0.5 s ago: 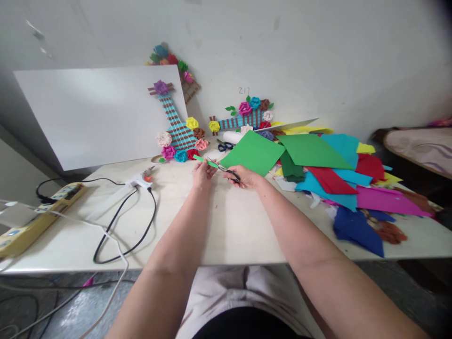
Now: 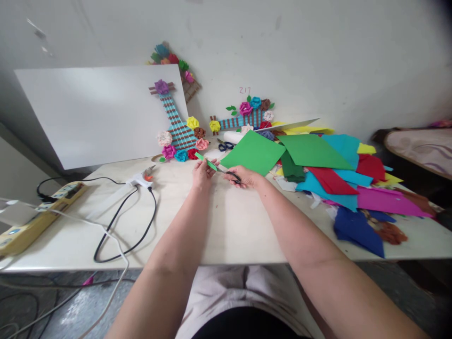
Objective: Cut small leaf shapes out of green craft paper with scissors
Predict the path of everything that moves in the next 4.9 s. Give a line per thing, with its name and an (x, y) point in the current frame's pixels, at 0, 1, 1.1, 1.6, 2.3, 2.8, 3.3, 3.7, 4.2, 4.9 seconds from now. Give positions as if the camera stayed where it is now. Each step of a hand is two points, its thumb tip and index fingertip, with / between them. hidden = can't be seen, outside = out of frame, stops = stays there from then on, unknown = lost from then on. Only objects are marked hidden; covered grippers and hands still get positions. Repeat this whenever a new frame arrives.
narrow green paper strip: (207, 161) (211, 154) (212, 155) (215, 155) (215, 155) (215, 155) (215, 155) (216, 155) stops
left hand: (207, 157)/(205, 162) (217, 162)/(215, 164) (217, 163)/(215, 164) (221, 163)/(218, 165) (220, 163)/(217, 165) (219, 165)/(216, 166) stops

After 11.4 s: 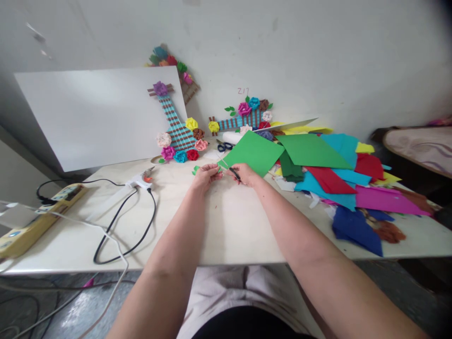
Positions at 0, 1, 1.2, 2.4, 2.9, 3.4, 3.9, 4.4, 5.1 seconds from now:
small green paper leaf: (219, 170) (224, 169) (225, 169) (226, 169) (226, 169) (227, 169) (226, 169) (227, 169) (232, 169)
left hand: (220, 168)/(218, 167) (225, 170)/(223, 166) (225, 171)/(224, 166) (225, 172)/(225, 168) (225, 172)/(225, 168) (228, 173)/(228, 170) (228, 168)/(225, 169) (228, 166)/(224, 174) (236, 172)/(230, 177)
right hand: (224, 173)/(229, 175) (234, 175)/(237, 169) (235, 172)/(235, 170) (228, 169)/(227, 172) (228, 170)/(227, 172) (228, 171)/(228, 173) (228, 170)/(229, 171) (227, 167)/(231, 168) (231, 164)/(237, 169)

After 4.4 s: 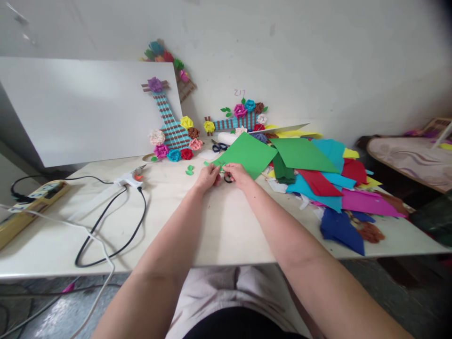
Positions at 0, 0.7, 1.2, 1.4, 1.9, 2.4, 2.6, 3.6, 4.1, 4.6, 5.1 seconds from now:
small green paper leaf: (221, 169) (227, 169) (225, 170) (225, 170) (220, 169) (217, 170) (216, 171) (214, 170) (216, 166) (191, 163) (190, 168)
left hand: (222, 167)/(218, 174) (230, 172)/(224, 178) (229, 171)/(222, 177) (229, 172)/(222, 177) (221, 168)/(217, 172) (219, 166)/(216, 170) (217, 165)/(214, 167) (214, 162)/(212, 167) (217, 166)/(213, 169) (191, 165)/(192, 167) (185, 173)/(185, 173)

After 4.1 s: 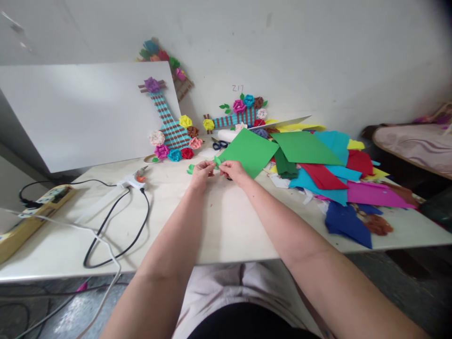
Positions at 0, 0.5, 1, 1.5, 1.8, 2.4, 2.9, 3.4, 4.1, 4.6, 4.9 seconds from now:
black-handled scissors: (227, 175) (227, 175) (227, 175) (238, 171) (238, 171) (238, 171) (238, 171) (238, 171) (224, 172) (226, 168) (230, 167)
small green paper leaf: (216, 164) (192, 162) (191, 167) stops
left hand: (217, 164)/(214, 167) (192, 164)/(193, 166) (187, 172)/(187, 172) (207, 172)/(210, 169) (213, 176)/(215, 174) (212, 175)/(215, 173) (211, 174)/(213, 169) (215, 160)/(214, 165) (210, 159)/(205, 167) (207, 160)/(206, 164) (206, 160)/(202, 165)
right hand: (217, 166)/(220, 170) (222, 168)/(220, 170) (229, 169)/(226, 168) (218, 174)/(215, 171) (215, 174)/(214, 171) (215, 174)/(214, 169) (216, 172)/(213, 170) (221, 163)/(215, 164) (230, 174)/(230, 173) (235, 175)/(234, 172) (238, 172)/(236, 170)

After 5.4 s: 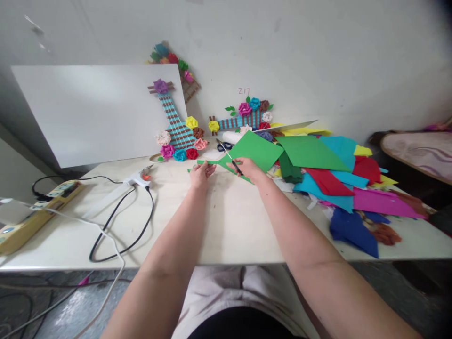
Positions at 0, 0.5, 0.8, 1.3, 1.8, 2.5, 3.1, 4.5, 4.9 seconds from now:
black-handled scissors: (232, 159) (234, 170) (230, 171) (229, 169) (229, 169) (227, 169) stops
right hand: (227, 164)/(230, 164) (233, 171)/(234, 176) (228, 171)/(230, 177) (225, 168)/(226, 176) (222, 168)/(227, 176) (221, 172)/(228, 176) stops

